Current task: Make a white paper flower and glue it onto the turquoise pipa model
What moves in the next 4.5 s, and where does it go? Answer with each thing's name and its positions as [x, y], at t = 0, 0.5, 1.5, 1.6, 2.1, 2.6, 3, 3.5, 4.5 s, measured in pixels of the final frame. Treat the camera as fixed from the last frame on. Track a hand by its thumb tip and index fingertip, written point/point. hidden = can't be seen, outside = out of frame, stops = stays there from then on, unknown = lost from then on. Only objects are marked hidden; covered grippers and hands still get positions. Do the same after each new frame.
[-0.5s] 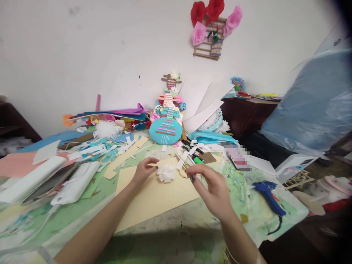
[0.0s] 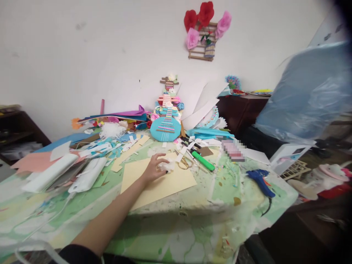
blue hot glue gun: [260, 179] [260, 179] [265, 169] [257, 170] [196, 131] [181, 141] [182, 143] [177, 154] [177, 157]
left hand: [167, 170]/[169, 164] [166, 167]/[168, 161] [162, 162]/[165, 159] [161, 162]/[165, 159] [158, 158]/[159, 156] [159, 158]/[160, 157] [158, 159]/[161, 158] stops

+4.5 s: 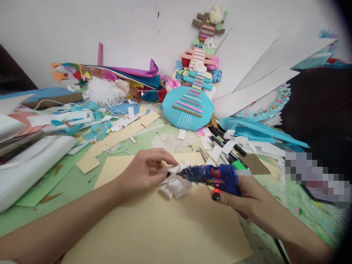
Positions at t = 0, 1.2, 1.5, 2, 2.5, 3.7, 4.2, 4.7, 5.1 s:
blue hot glue gun: [216, 177] [214, 179] [217, 180] [220, 178] [215, 180] [215, 180] [216, 180] [228, 175] [235, 175]
left hand: [168, 171]/[179, 168] [172, 169]/[179, 172] [172, 171]/[179, 174] [172, 173]/[179, 174] [171, 174]/[181, 172] [166, 176]/[181, 164] [168, 177]/[182, 166] [168, 176]/[182, 164] [167, 183]/[186, 161]
right hand: [210, 193]/[216, 200] [212, 198]/[219, 200] [214, 199]/[217, 199] [215, 196]/[216, 197] [210, 197]/[212, 199] [210, 196]/[214, 200] [212, 198]/[213, 198] [222, 191]/[224, 194] [230, 193]/[222, 189]

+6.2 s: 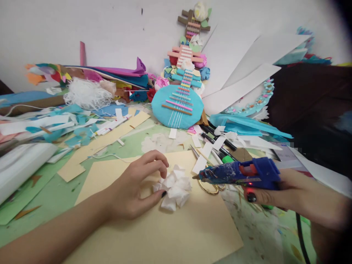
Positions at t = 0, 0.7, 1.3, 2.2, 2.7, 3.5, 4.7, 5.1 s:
white paper flower: [174, 188] [174, 194] [176, 194] [177, 199] [173, 200] [173, 202] stops
blue hot glue gun: [245, 174] [215, 158] [213, 157] [219, 185] [219, 188] [220, 189] [217, 190] [213, 190]
left hand: [160, 187]/[164, 181] [173, 203]/[181, 165] [172, 188]/[174, 171] [174, 201]/[188, 166] [176, 201]/[191, 176] [169, 209]/[189, 182] [168, 204]/[180, 186] [167, 202]/[181, 189]
right hand: [239, 196]/[234, 192] [199, 184]/[204, 178] [199, 176]/[200, 170] [221, 209]/[229, 215] [221, 209]/[223, 208] [222, 210]/[221, 208] [218, 213]/[216, 207] [211, 213]/[217, 215]

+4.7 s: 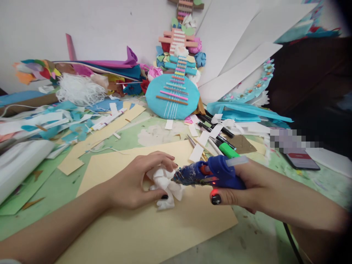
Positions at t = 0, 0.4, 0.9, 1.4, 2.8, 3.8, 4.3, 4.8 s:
blue hot glue gun: [210, 174] [206, 174] [202, 175] [203, 177] [206, 175] [204, 175] [208, 171] [206, 172]
left hand: [164, 189]/[175, 173] [163, 188]/[175, 175] [165, 189]/[176, 173] [168, 190]/[175, 176] [167, 192]/[177, 173] [171, 191]/[177, 175] [167, 190]/[171, 175] [166, 190]/[172, 175]
right hand: [209, 194]/[210, 190] [202, 194]/[210, 196] [199, 200]/[204, 195] [204, 204]/[212, 200] [206, 201]/[224, 201] [205, 200]/[222, 199] [209, 198]/[224, 199] [208, 197]/[225, 198]

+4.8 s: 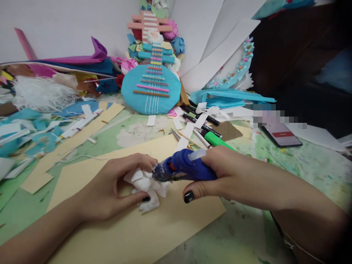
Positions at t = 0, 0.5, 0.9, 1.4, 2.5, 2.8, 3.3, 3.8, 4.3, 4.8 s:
white paper flower: [147, 189] [148, 189] [147, 189] [148, 189] [144, 182] [140, 183] stops
blue hot glue gun: [184, 166] [181, 168] [184, 165] [182, 166] [207, 124] [217, 124] [188, 153] [180, 163] [185, 158] [183, 162]
left hand: [147, 191]/[152, 174] [150, 189]/[157, 172] [148, 191]/[151, 177] [149, 190]/[160, 169] [154, 185]/[150, 157] [140, 189]/[150, 154] [135, 194]/[149, 161] [137, 193]/[151, 164] [136, 194]/[150, 171] [136, 194]/[151, 172]
right hand: [184, 194]/[206, 191] [180, 195]/[197, 192] [183, 192]/[205, 187] [179, 192]/[204, 189] [195, 148]/[204, 158] [201, 149]/[198, 153] [183, 177]/[196, 177] [172, 188]/[186, 184] [182, 185]/[182, 178] [180, 190]/[187, 185]

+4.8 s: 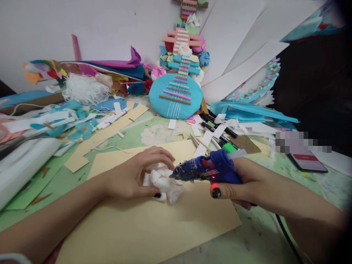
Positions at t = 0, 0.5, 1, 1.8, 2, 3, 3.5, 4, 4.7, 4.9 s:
blue hot glue gun: [210, 168] [208, 168] [202, 173] [207, 170] [203, 174] [202, 174] [209, 168] [213, 167] [216, 144] [212, 148]
left hand: [159, 190]/[175, 172] [162, 193]/[176, 171] [164, 189]/[176, 170] [164, 189]/[175, 172] [164, 189]/[174, 173] [164, 188]/[175, 173] [165, 187]/[175, 173] [165, 185]/[172, 174] [160, 191]/[173, 160] [157, 188]/[167, 160]
right hand: [210, 192]/[211, 190] [207, 191]/[212, 190] [202, 195]/[207, 193] [207, 194]/[212, 193] [201, 196]/[202, 193] [199, 196]/[204, 194] [206, 191]/[214, 192] [209, 189]/[213, 191] [224, 155]/[226, 152] [222, 161]/[227, 160]

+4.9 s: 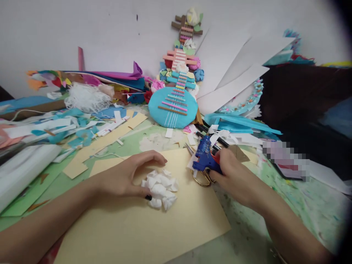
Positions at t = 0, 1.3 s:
blue hot glue gun: [205, 157] [207, 165]
left hand: [154, 194]/[164, 167] [152, 196]/[156, 176]
right hand: [213, 169]/[218, 168] [225, 155]/[225, 162]

